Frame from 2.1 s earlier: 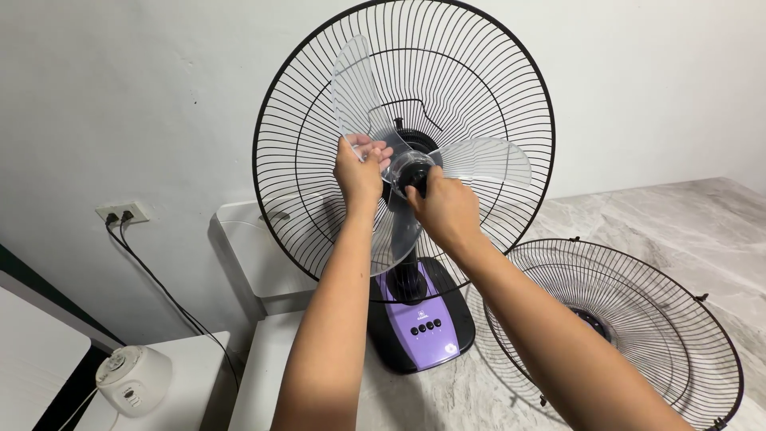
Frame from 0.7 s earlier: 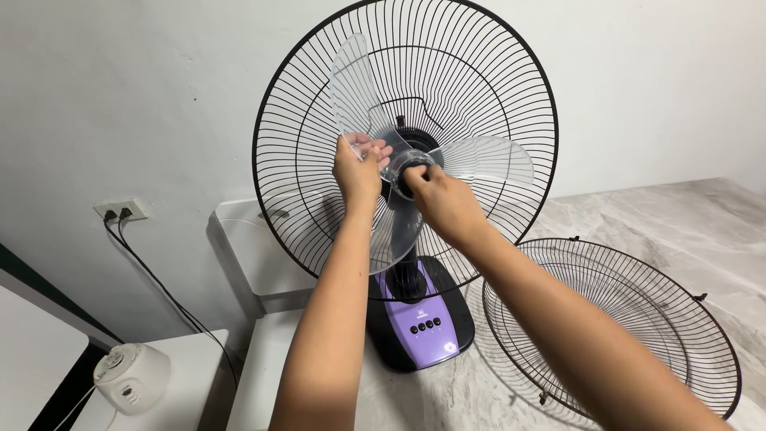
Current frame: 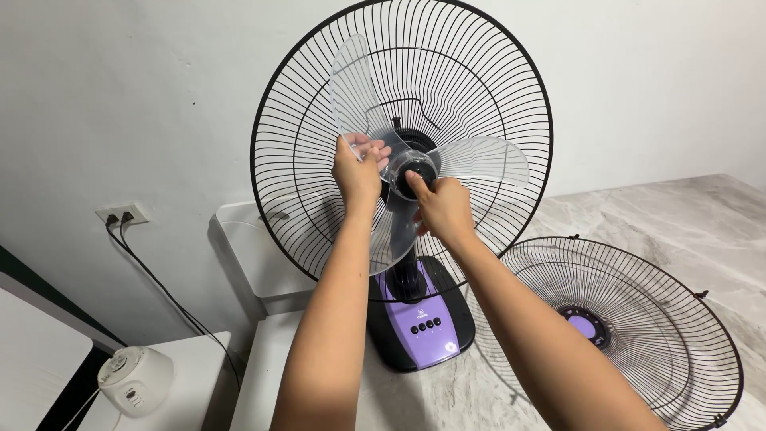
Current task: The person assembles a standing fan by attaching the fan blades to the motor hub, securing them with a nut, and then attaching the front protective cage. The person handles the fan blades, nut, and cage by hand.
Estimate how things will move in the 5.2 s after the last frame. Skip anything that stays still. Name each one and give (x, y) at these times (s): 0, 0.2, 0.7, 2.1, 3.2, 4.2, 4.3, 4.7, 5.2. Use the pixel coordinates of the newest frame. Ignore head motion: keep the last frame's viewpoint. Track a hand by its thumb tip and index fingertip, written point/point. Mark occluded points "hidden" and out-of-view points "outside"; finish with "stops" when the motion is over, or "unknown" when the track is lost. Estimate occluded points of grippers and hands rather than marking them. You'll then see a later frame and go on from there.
right hand: (408, 174)/(420, 212) (406, 190)/(434, 192) (425, 192)/(415, 174) (410, 183)/(435, 207) (430, 162)/(423, 211) (408, 180)/(430, 198) (407, 182)/(436, 194) (403, 189)/(433, 195) (403, 191)/(437, 199)

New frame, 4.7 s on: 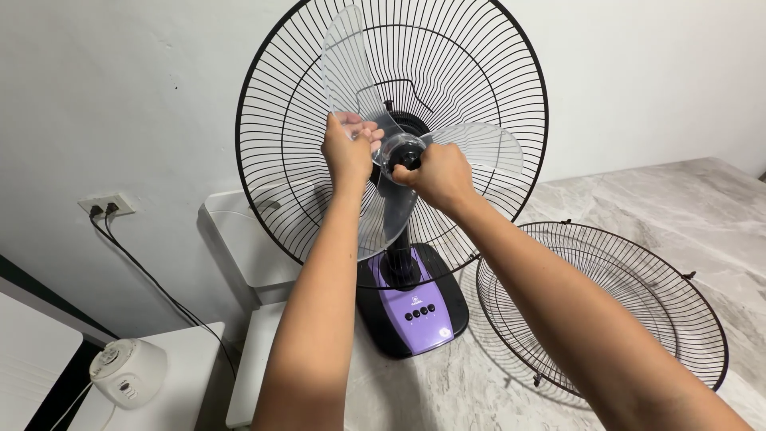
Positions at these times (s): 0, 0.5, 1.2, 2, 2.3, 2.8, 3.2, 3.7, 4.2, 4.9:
left hand: (364, 129)/(358, 118) (367, 126)/(362, 116) (364, 127)/(360, 120) (354, 245)/(336, 232) (350, 276)/(329, 261) (369, 280)/(352, 264) (374, 283)/(359, 266) (374, 286)/(361, 270) (394, 280)/(382, 265) (564, 346)/(558, 322)
right hand: (394, 173)/(426, 179) (395, 175)/(430, 183) (390, 176)/(428, 189) (469, 169)/(475, 113) (440, 235)/(467, 189) (428, 264)/(424, 224) (447, 225)/(451, 171) (452, 220)/(458, 165) (476, 228)/(483, 173) (614, 316)/(624, 271)

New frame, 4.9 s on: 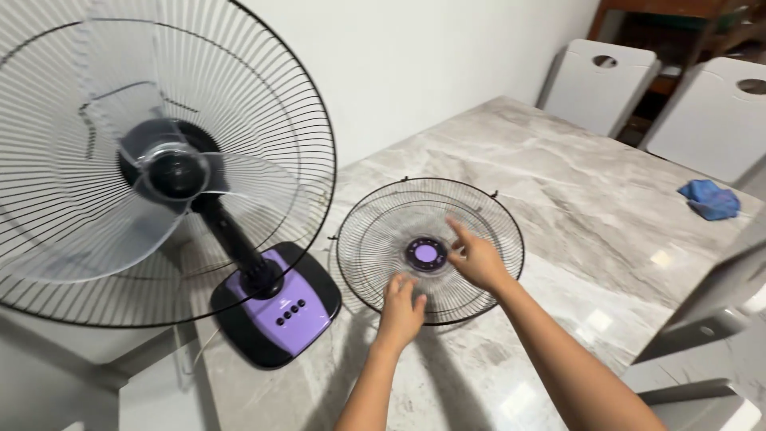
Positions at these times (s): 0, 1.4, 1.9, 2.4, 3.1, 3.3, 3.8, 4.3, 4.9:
black wire front cage with purple badge: (427, 253) (446, 258) (465, 258) (399, 290) (345, 296) (344, 299) (350, 303) (350, 319) (331, 305)
left hand: (424, 298)/(415, 279) (411, 272)/(400, 260) (365, 263)/(357, 286) (262, 245)/(266, 282) (191, 254)/(200, 299) (188, 259)/(198, 304) (188, 264)/(200, 306) (202, 270)/(213, 305) (184, 343)/(144, 335)
right hand: (450, 258)/(448, 218) (517, 289)/(520, 286) (532, 178)/(542, 194) (437, 158)/(436, 159) (402, 332)/(368, 324) (400, 333)/(366, 328) (346, 287)/(341, 226) (274, 259)/(297, 198) (260, 179)/(326, 184)

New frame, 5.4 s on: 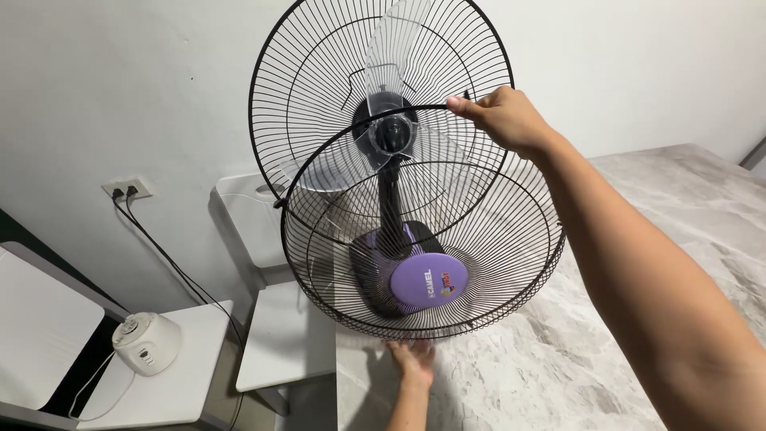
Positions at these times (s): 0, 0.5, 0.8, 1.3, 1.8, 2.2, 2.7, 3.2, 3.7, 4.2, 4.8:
black wire front cage with purple badge: (426, 251) (417, 206) (415, 180) (406, 158) (405, 165) (406, 165) (407, 171) (418, 154) (411, 162) (404, 174) (415, 169)
left hand: (383, 343)/(408, 332) (318, 283)/(324, 272) (251, 189)/(266, 181) (231, 137)/(253, 137) (231, 258)/(264, 240) (277, 249)/(284, 247) (374, 285)/(377, 275) (411, 275)/(421, 271) (402, 271)/(408, 267) (397, 270)/(402, 265) (394, 259)/(397, 255)
right hand: (449, 104)/(498, 131) (557, 96)/(571, 141) (563, 171)/(548, 207) (548, 176)/(528, 210) (547, 165)/(526, 199) (545, 169)/(525, 203) (542, 168)/(521, 200) (549, 167)/(529, 200) (535, 169)/(514, 199) (515, 172)/(497, 196) (520, 167)/(499, 190)

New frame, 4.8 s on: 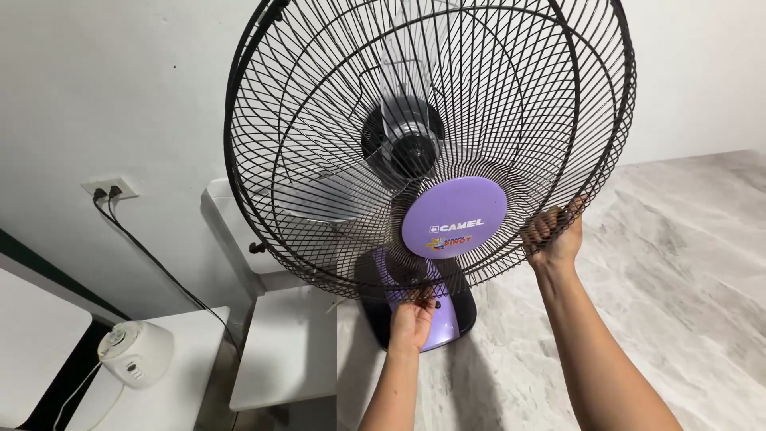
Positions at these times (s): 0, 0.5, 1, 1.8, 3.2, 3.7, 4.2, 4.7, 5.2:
black wire front cage with purple badge: (448, 189) (444, 196) (443, 174) (452, 176) (432, 178) (422, 166) (425, 168) stops
left hand: (417, 290)/(420, 286) (415, 293)/(419, 286) (413, 292)/(419, 290) (250, 247)/(252, 241) (248, 242)/(251, 245) (250, 235)/(254, 241) (253, 235)/(257, 240) (189, 30)/(194, 19) (251, 6)/(250, 25)
right hand: (586, 200)/(556, 227) (589, 203)/(557, 223) (600, 204)/(566, 232) (602, 202)/(568, 232) (593, 194)/(574, 198) (590, 186)/(571, 196) (590, 188)/(572, 197) (588, 191)/(569, 204) (587, 192)/(567, 205)

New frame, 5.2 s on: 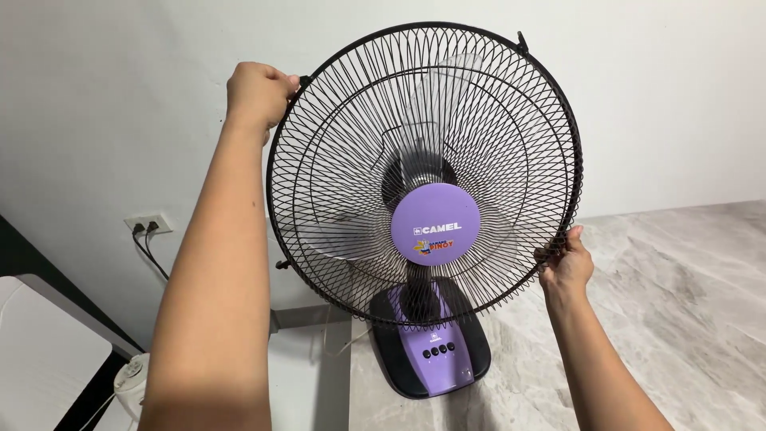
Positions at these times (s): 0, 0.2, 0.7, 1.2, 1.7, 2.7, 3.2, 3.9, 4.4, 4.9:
black wire front cage with purple badge: (432, 205) (432, 205) (429, 210) (430, 214) (422, 220) (422, 211) (423, 213) (414, 211) stops
left hand: (295, 79)/(293, 92) (297, 63)/(298, 74) (311, 63)/(295, 75) (500, 65)/(506, 65) (499, 72)/(515, 60) (266, 267)/(272, 268) (291, 271)/(295, 265) (295, 271)/(302, 263) (292, 275)/(299, 267) (294, 276)/(299, 269)
right hand: (581, 226)/(564, 238) (580, 226)/(563, 237) (578, 225)/(563, 237) (581, 233)/(565, 242) (575, 231)/(560, 244) (576, 227)/(561, 234) (580, 229)/(565, 240) (594, 248)/(575, 246) (589, 243)/(580, 244) (585, 227)/(574, 228)

